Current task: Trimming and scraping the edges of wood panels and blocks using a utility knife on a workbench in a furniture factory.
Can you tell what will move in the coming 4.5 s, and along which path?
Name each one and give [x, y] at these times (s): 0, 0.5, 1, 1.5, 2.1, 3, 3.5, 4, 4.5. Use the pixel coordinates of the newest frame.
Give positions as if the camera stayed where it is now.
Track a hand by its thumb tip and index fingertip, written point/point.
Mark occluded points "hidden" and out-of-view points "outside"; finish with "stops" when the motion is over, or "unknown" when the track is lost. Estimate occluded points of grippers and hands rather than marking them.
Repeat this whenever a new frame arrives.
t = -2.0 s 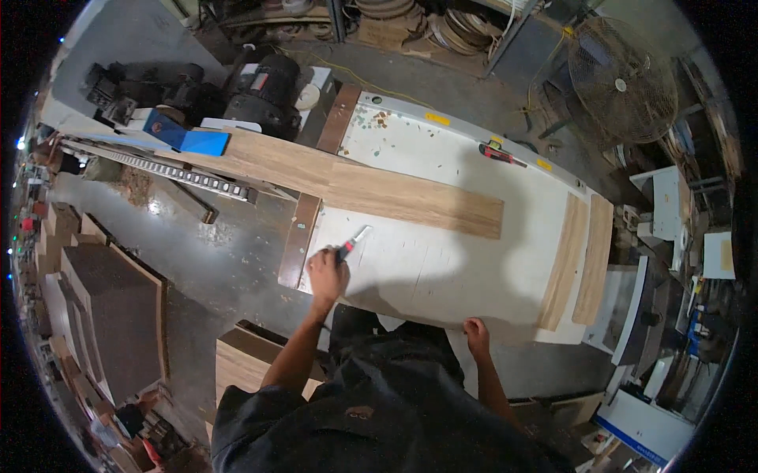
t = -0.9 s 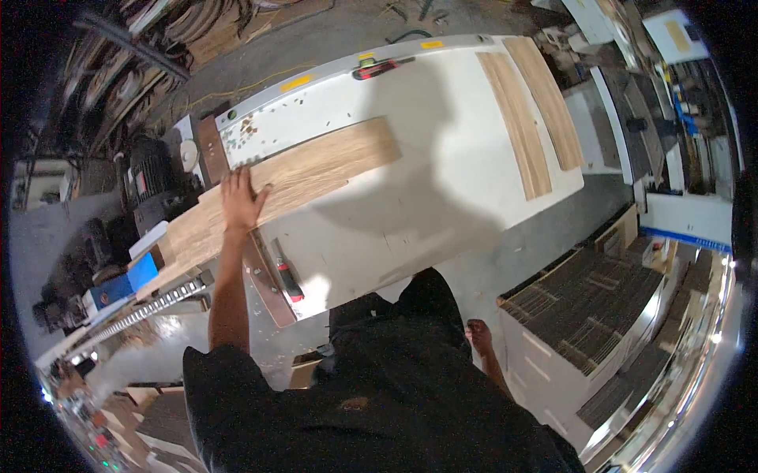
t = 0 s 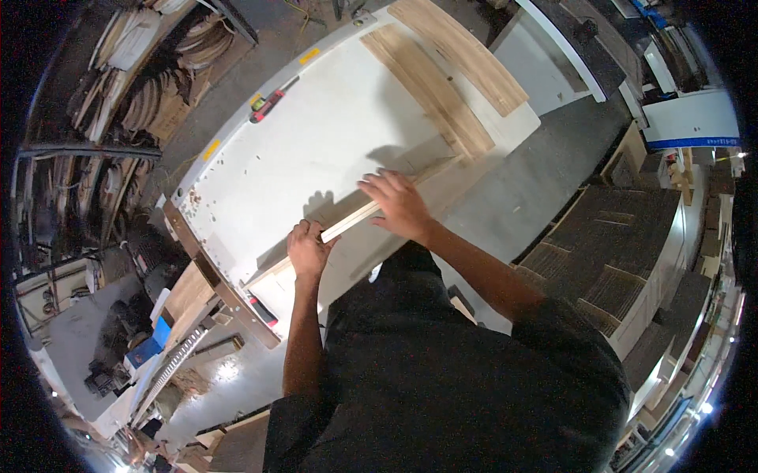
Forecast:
stack of wood-grain panels: [355, 218] [347, 228] [347, 225] [351, 223] [368, 215] [349, 221] [333, 218] [339, 203] [354, 201]
wood-grain panel: [185, 296] [185, 296] [185, 296] [185, 296] [187, 294] [301, 228] hidden hidden hidden
left hand: [335, 237]/[320, 230] [267, 277]/[231, 284] [285, 266]/[265, 261] [287, 265]/[273, 255] [191, 264]/[185, 262] [368, 186]/[363, 184] [285, 260]/[243, 265] [285, 251]/[266, 245] [298, 252]/[271, 247]
right hand: [373, 215]/[367, 189] [359, 228]/[363, 211] [376, 215]/[376, 196] [377, 214]/[380, 189] [384, 211]/[383, 192] [374, 212]/[367, 167] [387, 195]/[384, 167] [405, 170]/[399, 147] [440, 152]/[443, 129]

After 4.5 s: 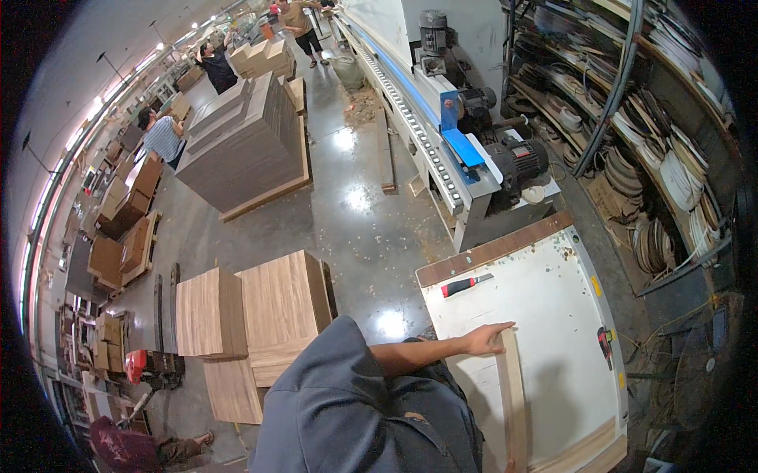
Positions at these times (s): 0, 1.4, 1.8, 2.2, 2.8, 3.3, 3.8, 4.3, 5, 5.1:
left hand: [502, 348]/[513, 323] [506, 344]/[511, 323] [507, 343]/[511, 325] [508, 342]/[513, 323] [508, 342]/[513, 324] [507, 342]/[511, 325] [508, 371]/[527, 360] [506, 377]/[524, 362] stops

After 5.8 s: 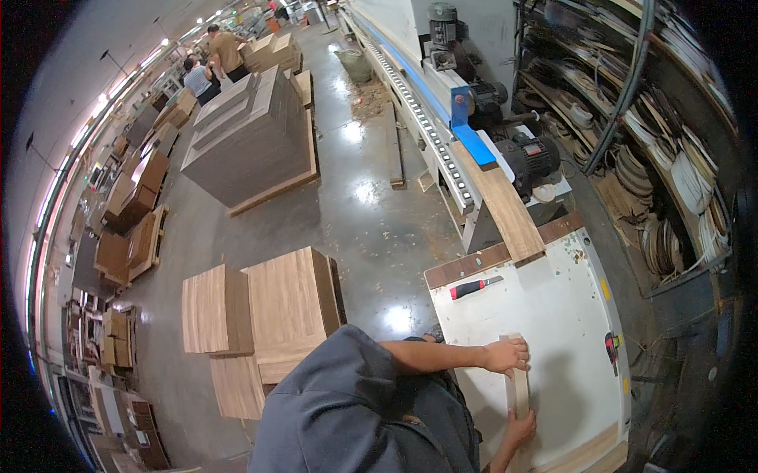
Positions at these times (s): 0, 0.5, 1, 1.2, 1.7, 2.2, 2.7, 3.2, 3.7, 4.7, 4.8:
wood-grain panel: [501, 201] [501, 201] [501, 201] [501, 201] [504, 195] [530, 220] [537, 341] [526, 369] hidden hidden hidden
left hand: [509, 380]/[530, 367] [503, 326]/[497, 317] [503, 303]/[488, 301] [519, 278]/[503, 279] [534, 240]/[532, 227] [559, 268]/[550, 260] [548, 409]/[547, 400] [521, 398]/[535, 384] [501, 345]/[520, 305] [505, 351]/[520, 322] [505, 351]/[519, 322]
right hand: [508, 414]/[531, 410] [510, 413]/[531, 411] [510, 420]/[531, 417] [510, 418]/[530, 420] [506, 420]/[525, 423] [504, 424]/[523, 422] [511, 415]/[536, 415] [517, 408]/[541, 402] [512, 436]/[535, 433] unknown

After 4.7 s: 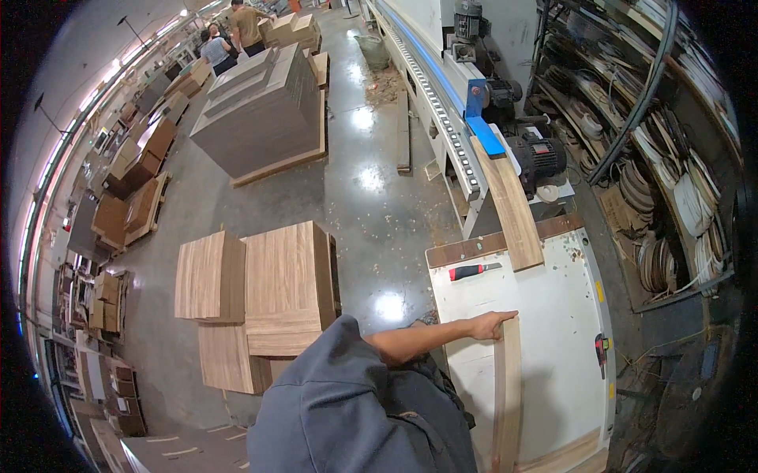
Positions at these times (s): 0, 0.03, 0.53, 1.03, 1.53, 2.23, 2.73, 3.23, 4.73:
stack of wood-grain panels: [508, 390] [508, 391] [509, 394] [509, 393] [509, 394] [508, 380] [509, 373] [508, 375] [499, 384]
wood-grain panel: [510, 207] [510, 207] [510, 207] [510, 207] [510, 207] [510, 207] [510, 207] [510, 207] [532, 164]
left hand: [500, 340]/[517, 314] [499, 341]/[516, 314] [499, 342]/[515, 314] [499, 341]/[516, 316] [500, 338]/[522, 317] [496, 322]/[515, 298] [500, 330]/[514, 301] [502, 328]/[510, 302] [535, 240]/[536, 227]

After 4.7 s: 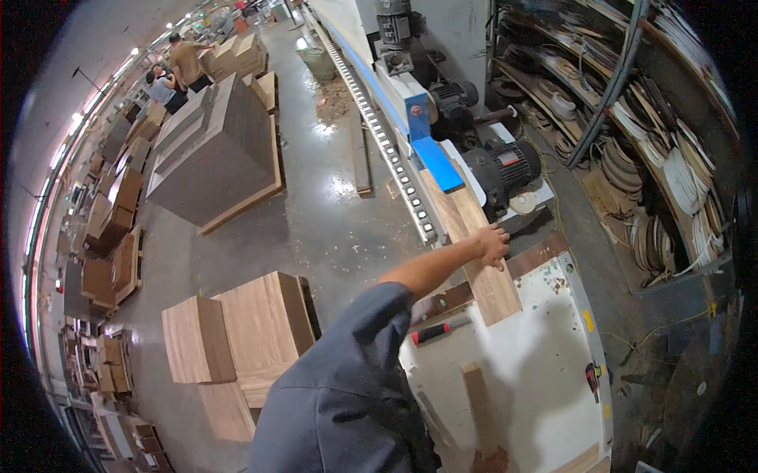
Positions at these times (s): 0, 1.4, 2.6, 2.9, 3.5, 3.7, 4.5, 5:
stack of wood-grain panels: [483, 420] [490, 416] [492, 418] [492, 417] [494, 411] [494, 408] [490, 420] [495, 417]
left hand: [501, 272]/[502, 252] [489, 392]/[500, 367] [482, 371]/[486, 346] [479, 368]/[486, 349] [479, 365]/[485, 348] [473, 364]/[480, 346] [478, 375]/[482, 344] [477, 408]/[498, 398]
right hand: [476, 450]/[495, 453] [489, 454]/[514, 453] outside/[504, 472] [497, 472]/[500, 470] [491, 471]/[502, 470] [488, 468]/[502, 467] outside/[506, 471] [494, 472]/[512, 470]

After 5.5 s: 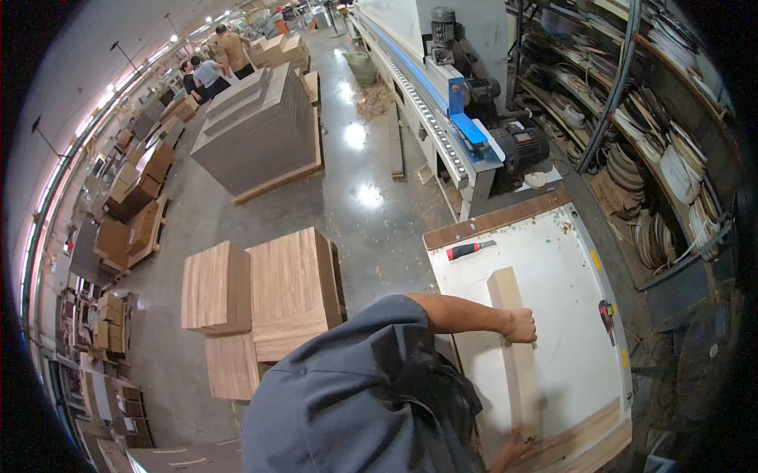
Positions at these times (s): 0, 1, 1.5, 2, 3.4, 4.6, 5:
red and black utility knife: [468, 250] [468, 250] [468, 250] [469, 247] [582, 258] [551, 281] [550, 278]
stack of wood-grain panels: [519, 351] [557, 341] [546, 337] [556, 299] [576, 295] [573, 287] [571, 286]
left hand: [507, 345]/[524, 336] [497, 337]/[520, 317] [495, 334]/[517, 319] [463, 256]/[462, 241] [594, 257]/[582, 242] [536, 289]/[554, 264] [534, 282]/[553, 262]
right hand: [519, 429]/[536, 432] [567, 345]/[605, 312] [539, 335]/[592, 298] [543, 318]/[596, 303] [586, 288]/[587, 287] [551, 298]/[589, 288] [550, 301]/[589, 290]

